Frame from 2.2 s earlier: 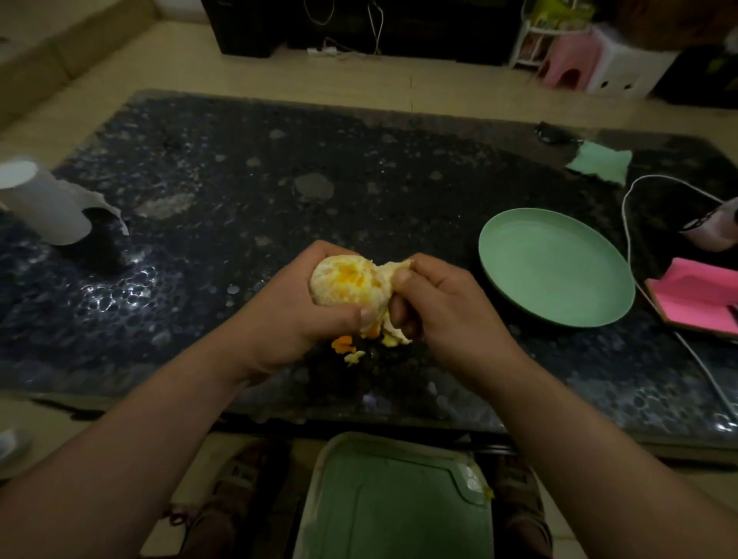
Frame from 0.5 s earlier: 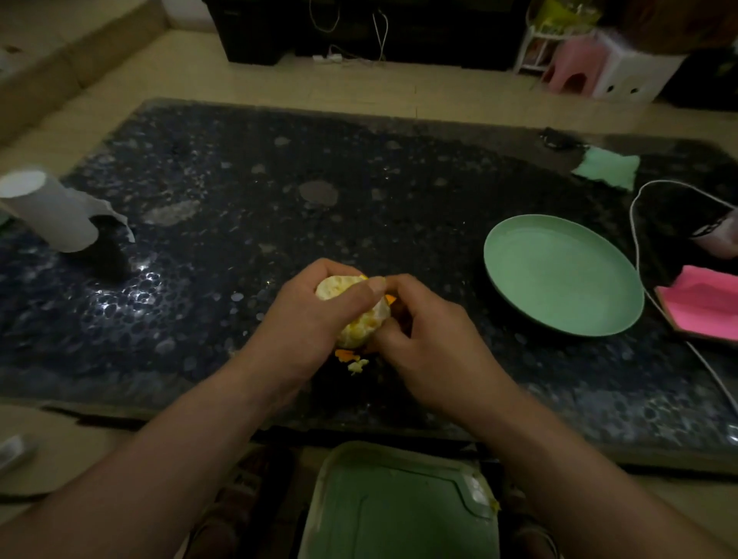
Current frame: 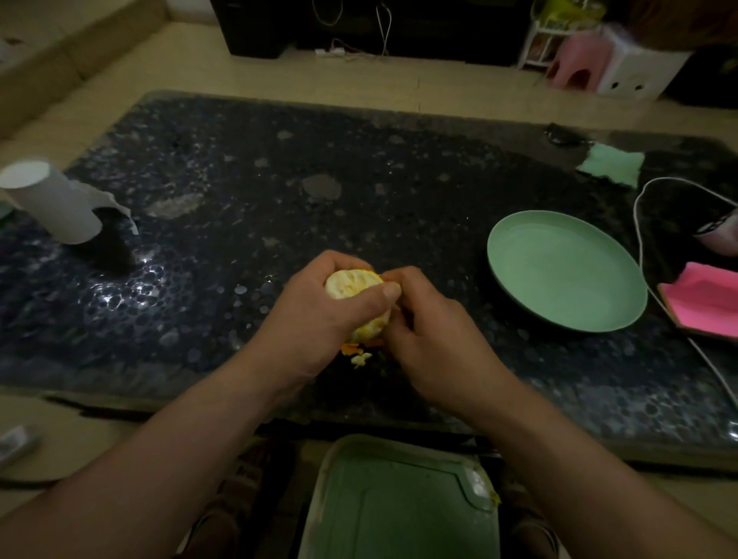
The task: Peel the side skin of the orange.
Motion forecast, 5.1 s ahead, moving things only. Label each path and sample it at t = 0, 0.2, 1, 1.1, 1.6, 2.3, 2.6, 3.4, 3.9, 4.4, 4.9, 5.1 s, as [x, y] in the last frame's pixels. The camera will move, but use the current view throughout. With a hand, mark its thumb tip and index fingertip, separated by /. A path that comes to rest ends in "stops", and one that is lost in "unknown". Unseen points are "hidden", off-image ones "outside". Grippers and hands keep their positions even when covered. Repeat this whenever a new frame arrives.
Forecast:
orange: [356, 303] [360, 309] [366, 298] [363, 299] [341, 297] [357, 292] [364, 297] [366, 309] [365, 305] [366, 305] [351, 292] [330, 266]
left hand: [393, 289]/[375, 273] [393, 297]/[374, 279] [403, 274]/[370, 264] [402, 284]/[374, 273] [358, 263]/[362, 268] [408, 312]/[371, 270] [397, 319]/[375, 281] [386, 342]/[379, 290] [384, 338]/[380, 287] [386, 341]/[384, 286] [357, 296]/[381, 269] [343, 261]/[362, 246]
right hand: [379, 304]/[374, 294] [374, 312]/[368, 293] [392, 299]/[400, 328] [391, 301]/[400, 331] [400, 298]/[400, 319] [391, 287]/[386, 310] [394, 300]/[406, 320] [390, 315]/[392, 335] [398, 319]/[404, 339] [394, 311]/[401, 331] [412, 285]/[406, 302] [426, 271]/[409, 284]

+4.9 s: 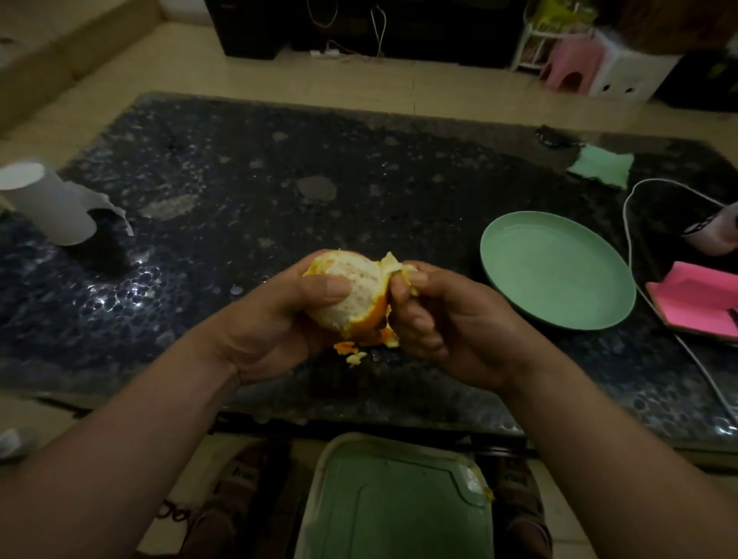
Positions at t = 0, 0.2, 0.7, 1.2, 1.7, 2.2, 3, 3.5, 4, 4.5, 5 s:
orange: [346, 292] [325, 266] [348, 289] [354, 302] [356, 307] [337, 292] [349, 295] [358, 298] [351, 297] [339, 281] [343, 293]
left hand: [352, 295]/[375, 269] [338, 261]/[357, 246] [376, 308]/[360, 258] [378, 281]/[366, 269] [388, 294]/[371, 282] [342, 250]/[348, 262] [378, 279]/[363, 282] [392, 309]/[365, 291] [380, 296]/[359, 283] [341, 256]/[356, 265] [347, 279]/[349, 271]
right hand: [405, 284]/[400, 301] [419, 271]/[403, 283] [388, 276]/[380, 303] [379, 299]/[382, 304] [386, 309]/[373, 305] [392, 292]/[375, 301] [384, 286]/[386, 321] [382, 309]/[377, 330] [379, 303]/[370, 323] [395, 297]/[376, 301] [388, 296]/[376, 284]

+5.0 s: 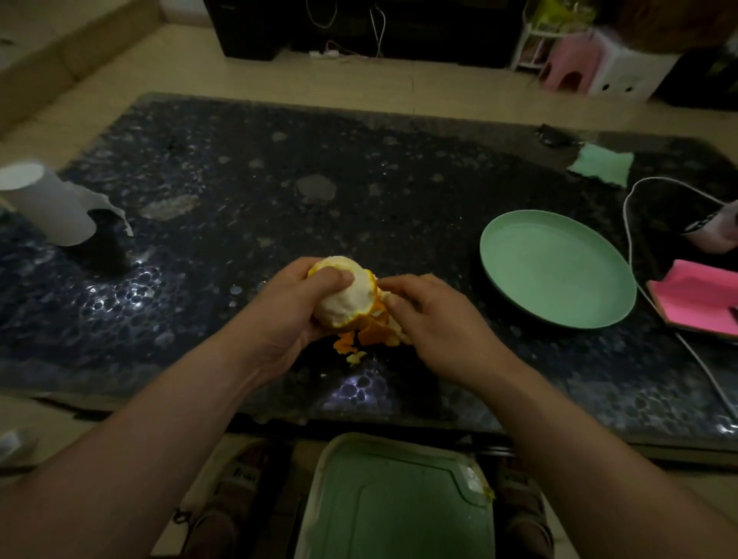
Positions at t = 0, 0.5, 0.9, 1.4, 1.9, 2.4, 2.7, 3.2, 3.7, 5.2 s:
orange: [343, 293] [350, 301] [348, 299] [353, 292] [353, 295] [323, 279] [328, 286] [342, 293] [343, 307] [347, 293]
left hand: [347, 278]/[348, 270] [378, 266]/[368, 273] [374, 268]/[366, 272] [386, 279]/[369, 270] [388, 267]/[363, 274] [326, 235]/[350, 261] [331, 235]/[347, 266] [353, 249]/[361, 276] [376, 275]/[365, 294] [374, 260]/[366, 271]
right hand: [388, 296]/[375, 283] [372, 311]/[377, 305] [375, 307]/[382, 302] [383, 303]/[372, 304] [387, 307]/[374, 319] [380, 292]/[361, 300] [383, 300]/[362, 284] [360, 307]/[363, 313] [366, 319]/[365, 328] [363, 296]/[361, 295]

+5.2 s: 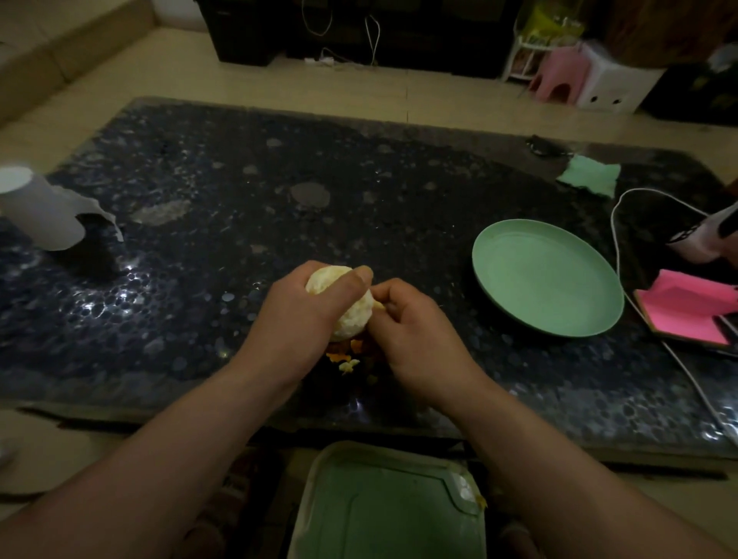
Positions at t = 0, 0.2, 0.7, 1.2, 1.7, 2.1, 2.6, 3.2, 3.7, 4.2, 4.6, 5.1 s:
orange: [340, 301] [339, 299] [336, 303] [317, 292] [326, 298] [339, 308] [342, 308] [325, 297] [344, 304] [347, 309] [348, 310] [331, 291]
left hand: [368, 269]/[359, 280] [364, 261]/[359, 278] [346, 257]/[360, 289] [315, 246]/[343, 279] [329, 243]/[354, 273] [361, 279]/[375, 291] [378, 287]/[364, 294] [324, 242]/[355, 282] [359, 261]/[362, 285] [374, 283]/[368, 292] [379, 288]/[361, 290] [329, 247]/[364, 283]
right hand: [356, 304]/[355, 303] [361, 299]/[353, 301] [375, 307]/[362, 309] [388, 288]/[367, 289] [362, 293]/[356, 302] [369, 304]/[380, 324] [375, 310]/[368, 316] [365, 295]/[357, 287] [376, 303]/[362, 293] [376, 307]/[364, 299] [368, 315]/[358, 313] [385, 306]/[368, 303]

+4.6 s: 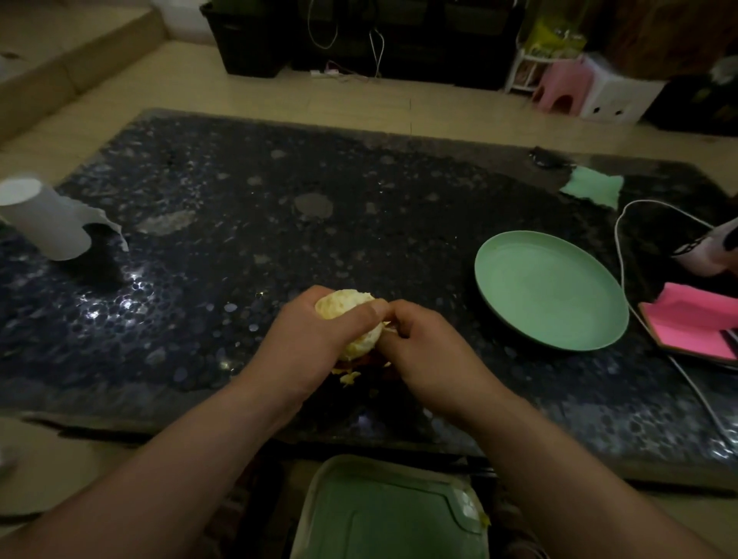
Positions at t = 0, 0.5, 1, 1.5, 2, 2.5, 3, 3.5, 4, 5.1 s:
orange: [349, 323] [332, 303] [342, 307] [350, 305] [357, 322] [357, 322] [346, 321] [340, 311] [345, 323] [341, 315]
left hand: [381, 301]/[363, 302] [331, 261]/[366, 296] [353, 285]/[362, 285] [384, 323]/[361, 289] [378, 358]/[368, 308] [383, 356]/[368, 304] [370, 348]/[363, 304] [355, 320]/[358, 291] [358, 286]/[370, 301] [339, 269]/[379, 307]
right hand: [369, 327]/[360, 326] [387, 319]/[370, 316] [391, 296]/[374, 295] [383, 304]/[370, 286] [384, 332]/[381, 328] [383, 320]/[381, 336] [390, 324]/[375, 332] [412, 299]/[407, 327] [379, 309]/[372, 312] [402, 307]/[381, 297]

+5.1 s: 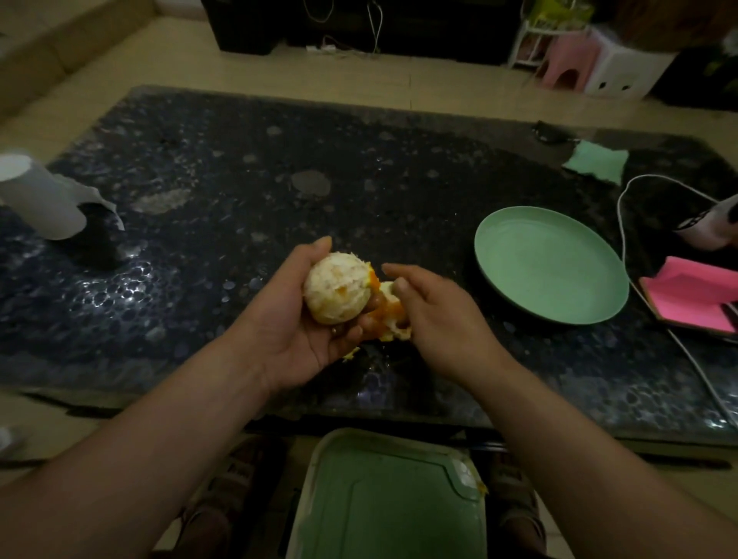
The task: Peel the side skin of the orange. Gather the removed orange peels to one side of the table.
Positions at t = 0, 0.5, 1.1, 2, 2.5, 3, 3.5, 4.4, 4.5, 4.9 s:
orange: [339, 288] [344, 291] [346, 302] [341, 309] [335, 304] [292, 282] [270, 264] [292, 264] [295, 264] [309, 265]
pile of orange peels: [382, 316] [382, 316] [382, 316] [382, 316] [382, 316] [382, 316] [325, 323] [401, 255] [407, 252] [420, 254]
left hand: [336, 242]/[377, 280] [356, 237]/[374, 270] [368, 260]/[379, 279] [357, 272]/[381, 294] [350, 269]/[382, 303] [305, 245]/[313, 265] [278, 217]/[288, 240] [300, 210]/[323, 240] [299, 208]/[323, 238] [316, 210]/[334, 234]
right hand: [400, 281]/[380, 272] [375, 309]/[379, 290] [381, 311]/[381, 302] [390, 309]/[382, 305] [401, 301]/[396, 295] [431, 280]/[413, 273] [368, 316]/[375, 267] [381, 272]/[380, 246] [391, 265]/[390, 241] [415, 288]/[410, 251]

